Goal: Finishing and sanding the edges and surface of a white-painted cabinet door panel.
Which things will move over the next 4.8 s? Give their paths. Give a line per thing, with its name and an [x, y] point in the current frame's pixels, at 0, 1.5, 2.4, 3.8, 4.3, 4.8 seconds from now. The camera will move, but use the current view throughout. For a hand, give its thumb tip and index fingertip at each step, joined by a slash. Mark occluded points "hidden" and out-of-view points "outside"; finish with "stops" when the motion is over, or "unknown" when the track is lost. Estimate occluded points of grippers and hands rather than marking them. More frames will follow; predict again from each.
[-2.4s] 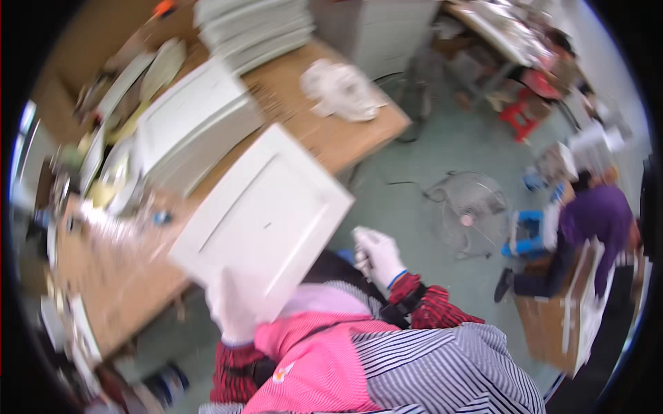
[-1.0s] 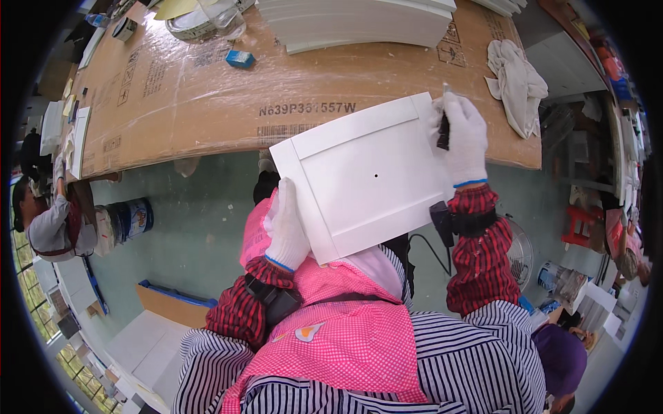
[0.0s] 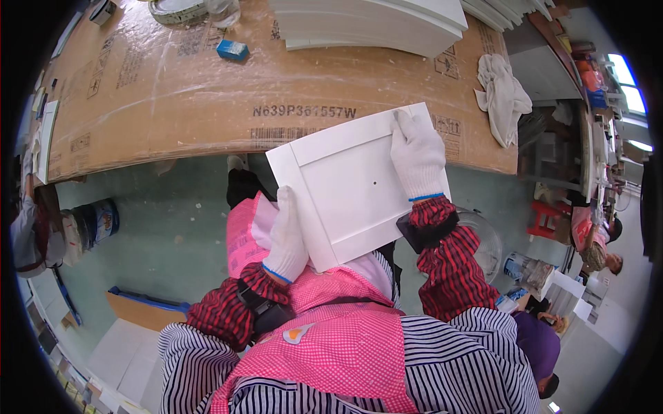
right hand: [399, 124]/[401, 113] [363, 134]/[364, 117] [364, 143]/[366, 127] [376, 150]/[377, 130] [381, 147]/[381, 130] [361, 148]/[364, 131]

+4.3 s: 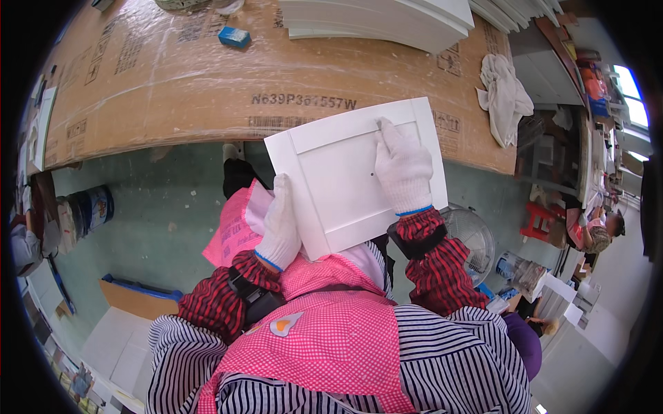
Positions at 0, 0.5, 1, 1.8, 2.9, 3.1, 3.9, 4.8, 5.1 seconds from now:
white cabinet door panel: [360, 176] [356, 175] [358, 170] [357, 161] [364, 139] [368, 136] [381, 158] [335, 124] [335, 124]
left hand: [280, 177]/[301, 176] [281, 174]/[296, 172] [277, 171]/[295, 169] [280, 168]/[290, 163] [289, 157]/[304, 148] [295, 155]/[307, 149] [323, 216]/[328, 197] [331, 159]/[353, 162] [322, 151]/[367, 160]
right hand: [381, 140]/[382, 122] [360, 140]/[364, 123] [436, 105]/[429, 92] [445, 235]/[445, 218] [438, 168]/[438, 150] [359, 222]/[353, 206] [413, 209]/[406, 211] [434, 124]/[430, 112] [424, 136]/[418, 119]

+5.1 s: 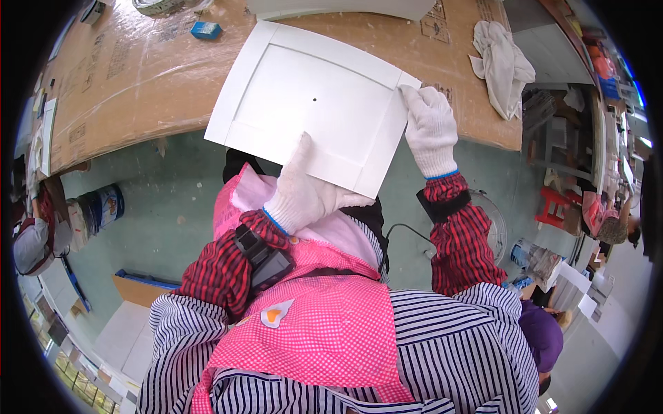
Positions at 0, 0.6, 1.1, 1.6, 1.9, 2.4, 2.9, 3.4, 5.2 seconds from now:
white cabinet door panel: [314, 101] [315, 101] [313, 102] [310, 103] [312, 101] [280, 121] [279, 126] [259, 134] [248, 147]
small knife with black handle: hidden hidden hidden hidden [420, 145] [429, 111] [437, 80] stops
small blue block: [205, 30] [205, 30] [205, 30] [205, 30] [205, 30] [205, 30] [217, 31] [355, 80] [327, 191]
left hand: [300, 128]/[353, 137] [299, 130]/[353, 137] [299, 129]/[350, 137] [297, 133]/[342, 140] [317, 156]/[328, 147] [233, 147]/[252, 143] [219, 162]/[249, 148] [227, 184]/[245, 170] [186, 185]/[214, 163]
right hand: [412, 107]/[404, 90] [382, 205]/[367, 182] [414, 109]/[402, 91] [366, 237]/[354, 221] [425, 143]/[425, 125] [350, 40]/[347, 27] [232, 34]/[238, 21] [366, 91]/[367, 66] [347, 199]/[332, 177]

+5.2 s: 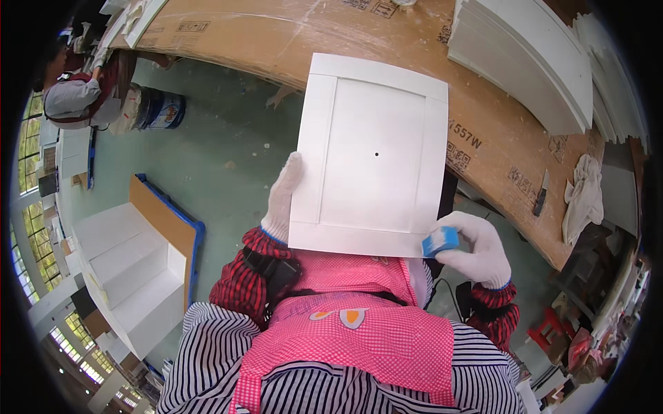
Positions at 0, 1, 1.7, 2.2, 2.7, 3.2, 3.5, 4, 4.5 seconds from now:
white cabinet door panel: [373, 154] [354, 110] [387, 127] [409, 158] [407, 156] [405, 156] [405, 157] [402, 159] [404, 153]
small blue block: [440, 242] [456, 199] [511, 183] [490, 182] [475, 200] [501, 165] [429, 254] [442, 235] [509, 150]
left hand: [293, 152]/[328, 147] [390, 175]/[395, 183] [346, 169]/[349, 149] [375, 246]/[380, 220] [370, 242]/[374, 219] [371, 239]/[373, 221] [374, 241]/[372, 223] [373, 237]/[371, 220] [370, 238]/[366, 219]
right hand: [440, 253]/[437, 228] [467, 201]/[452, 180] [501, 187]/[507, 173] [475, 182]/[487, 167] [456, 205]/[467, 189] [479, 171]/[491, 158] [421, 250]/[429, 234] [431, 235]/[442, 216] [488, 152]/[499, 141]

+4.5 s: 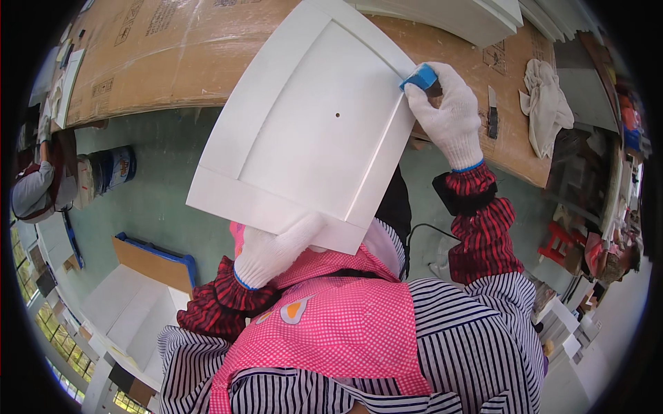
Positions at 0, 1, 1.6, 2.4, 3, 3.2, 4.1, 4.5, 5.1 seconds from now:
small blue block: [420, 79] [369, 155] [377, 178] [367, 211] [377, 221] [357, 211] [402, 224] [384, 221] [380, 220]
left hand: [313, 220]/[306, 202] [284, 190]/[293, 180] [282, 187]/[305, 191] [301, 186]/[317, 176] [302, 186]/[316, 174] [304, 185]/[318, 175] [296, 179]/[315, 184] [298, 184]/[314, 182] [302, 183]/[315, 177]
right hand: [409, 89]/[418, 74] [372, 147]/[355, 150] [377, 175]/[355, 152] [368, 223]/[365, 197] [368, 235]/[371, 205] [358, 227]/[357, 198] [390, 234]/[396, 207] [375, 233]/[378, 204] [373, 235]/[374, 204]

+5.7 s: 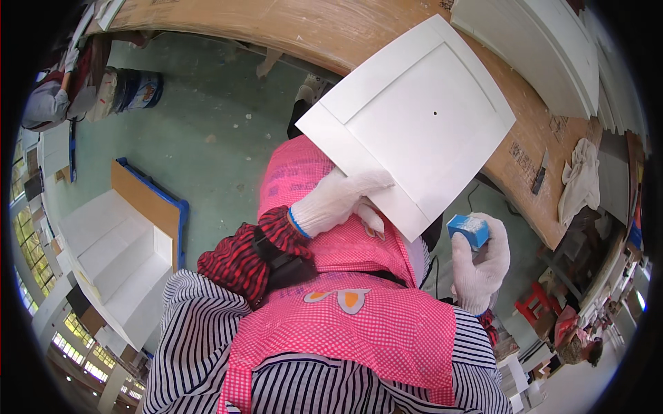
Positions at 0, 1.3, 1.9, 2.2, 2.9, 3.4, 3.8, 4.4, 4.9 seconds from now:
white cabinet door panel: [418, 122] [431, 118] [429, 110] [439, 112] [427, 119] [427, 117] [427, 115] [413, 132] [479, 88]
small blue block: [468, 230] [381, 156] [376, 149] [351, 134] [497, 179] [484, 196] [481, 199] [426, 71] [614, 187]
left hand: [387, 176]/[390, 175] [423, 213]/[424, 215] [422, 220]/[426, 208] [421, 225]/[426, 205] [398, 172]/[397, 156] [362, 124]/[362, 109] [331, 99]/[353, 96] [362, 146]/[358, 122] [416, 142]/[405, 113]
right hand: [457, 238]/[475, 218] [381, 169]/[382, 138] [369, 165]/[373, 136] [354, 149]/[353, 121] [491, 180]/[496, 167] [479, 199]/[484, 186] [480, 201]/[481, 189] [445, 60]/[428, 65] [623, 196]/[617, 162]

